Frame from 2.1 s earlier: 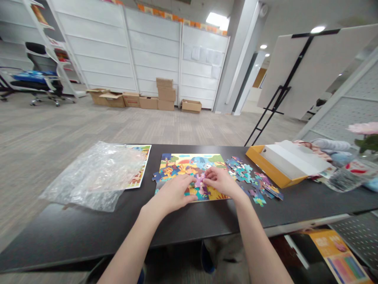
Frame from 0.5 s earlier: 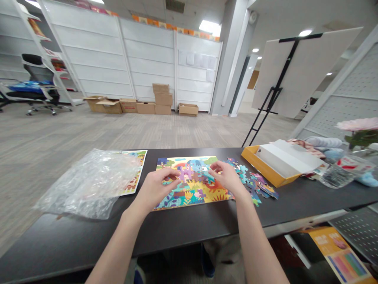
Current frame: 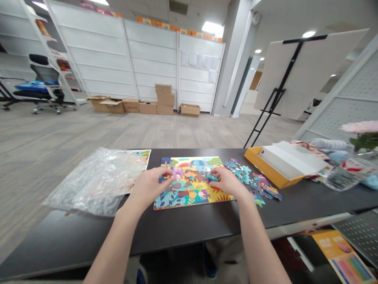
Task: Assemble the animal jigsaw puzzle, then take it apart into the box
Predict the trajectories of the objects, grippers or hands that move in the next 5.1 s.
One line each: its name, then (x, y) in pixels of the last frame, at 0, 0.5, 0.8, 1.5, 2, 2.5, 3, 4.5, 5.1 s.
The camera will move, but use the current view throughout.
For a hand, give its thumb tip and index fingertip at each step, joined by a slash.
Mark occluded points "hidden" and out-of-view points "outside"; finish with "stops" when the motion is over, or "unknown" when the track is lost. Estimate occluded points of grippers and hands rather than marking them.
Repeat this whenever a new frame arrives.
teal puzzle piece: (213, 177) (216, 180) (227, 175) (232, 172) (213, 170) (193, 174) stops
left hand: (172, 177)/(172, 176) (173, 178)/(172, 177) (172, 177)/(171, 178) (171, 180)/(171, 179) (171, 179)/(171, 179) (170, 179)/(170, 178) (174, 178)/(174, 179) (204, 193)/(208, 177) (185, 181)/(185, 171)
right hand: (211, 183)/(210, 176) (217, 179)/(214, 173) (226, 174)/(229, 173) (232, 173)/(233, 169) (217, 171)/(216, 170) (202, 173)/(199, 170) (218, 172)/(212, 172) (213, 184)/(213, 182) (230, 174)/(229, 175)

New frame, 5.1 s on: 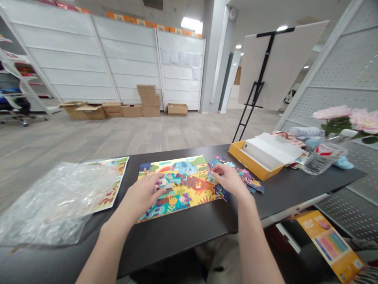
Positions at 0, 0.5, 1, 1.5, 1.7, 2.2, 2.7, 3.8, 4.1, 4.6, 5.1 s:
right hand: (212, 174)/(212, 174) (255, 168)/(251, 167) (233, 170)/(233, 169) (250, 188)/(252, 180) (253, 189)/(255, 182) (235, 176)/(237, 172) (247, 179)/(250, 176) (237, 193)/(243, 189) (242, 194)/(244, 186) (237, 199)/(236, 185) (239, 197)/(239, 188)

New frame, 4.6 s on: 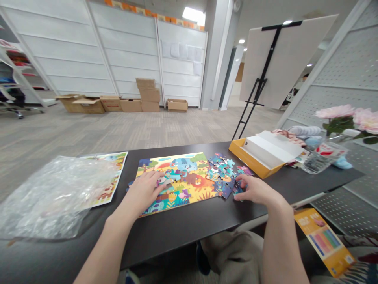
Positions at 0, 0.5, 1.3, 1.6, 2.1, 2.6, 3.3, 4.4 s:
orange patterned puzzle piece: hidden hidden (213, 174) (212, 176) (207, 185) (214, 185) (219, 185) (214, 188)
left hand: (164, 184)/(164, 178) (164, 184)/(164, 178) (165, 183)/(165, 178) (165, 183)/(165, 178) (188, 194)/(190, 186) (204, 194)/(204, 184) (218, 195)/(217, 186) (166, 183)/(169, 173)
right hand: (236, 196)/(235, 182) (239, 195)/(238, 186) (214, 178)/(216, 173) (214, 180)/(215, 174) (208, 193)/(203, 182) (223, 189)/(216, 182) (228, 185)/(225, 179) (216, 182)/(214, 183)

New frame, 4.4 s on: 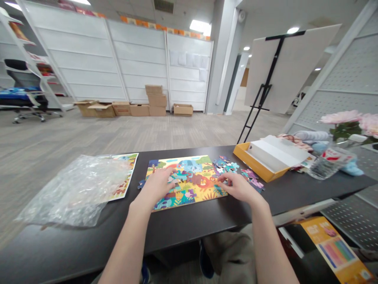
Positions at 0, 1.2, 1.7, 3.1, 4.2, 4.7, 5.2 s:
white and teal puzzle piece: hidden hidden hidden (223, 172) (206, 189) (203, 192) (203, 192)
left hand: (173, 182)/(176, 173) (213, 198)/(213, 195) (208, 199)/(208, 185) (202, 194)/(203, 183) (191, 201)/(190, 189) (199, 205)/(199, 189) (200, 203)/(199, 194)
right hand: (221, 183)/(219, 184) (223, 188)/(219, 186) (224, 187)/(221, 183) (221, 173)/(218, 169) (200, 183)/(205, 183) (200, 185)/(203, 185) (208, 183)/(209, 185)

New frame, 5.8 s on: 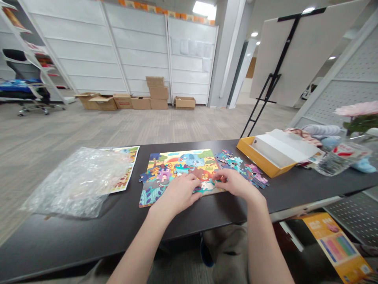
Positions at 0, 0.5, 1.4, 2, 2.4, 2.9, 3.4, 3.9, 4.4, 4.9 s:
dark blue and green puzzle piece: hidden hidden hidden hidden (249, 177) (254, 181) (236, 197) (232, 203) stops
right hand: (216, 184)/(214, 183) (222, 177)/(220, 177) (240, 186)/(243, 179) (241, 183)/(245, 178) (246, 178)/(249, 178) (252, 174)/(252, 176) (239, 195)/(242, 196) (268, 170)/(268, 173) (261, 183)/(263, 179) (257, 177)/(261, 177)

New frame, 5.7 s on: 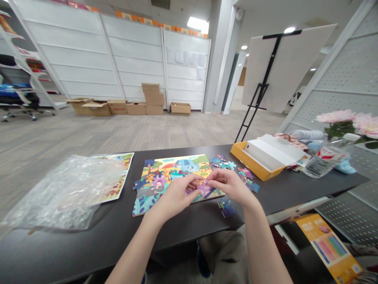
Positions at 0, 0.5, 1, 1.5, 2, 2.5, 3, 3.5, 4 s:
purple puzzle piece: (204, 189) (197, 189) (195, 206) (202, 209) (198, 196) (188, 187) (174, 191) (172, 185) (155, 174)
blue corner puzzle piece: (254, 187) (254, 187) (256, 186) (254, 185) (245, 170) (218, 166) (201, 156) stops
left hand: (201, 191)/(205, 181) (193, 187)/(198, 187) (191, 202)/(197, 203) (195, 205)/(199, 207) (198, 196)/(201, 198) (196, 188)/(193, 185) (185, 192)/(189, 188) (185, 190)/(189, 183) (160, 173)/(162, 166)
right hand: (207, 183)/(210, 183) (206, 180)/(205, 184) (253, 188)/(255, 183) (251, 187)/(257, 185) (245, 173)/(246, 165) (219, 168)/(221, 162) (203, 156)/(204, 155) (204, 160)/(203, 157) (205, 159)/(202, 157)

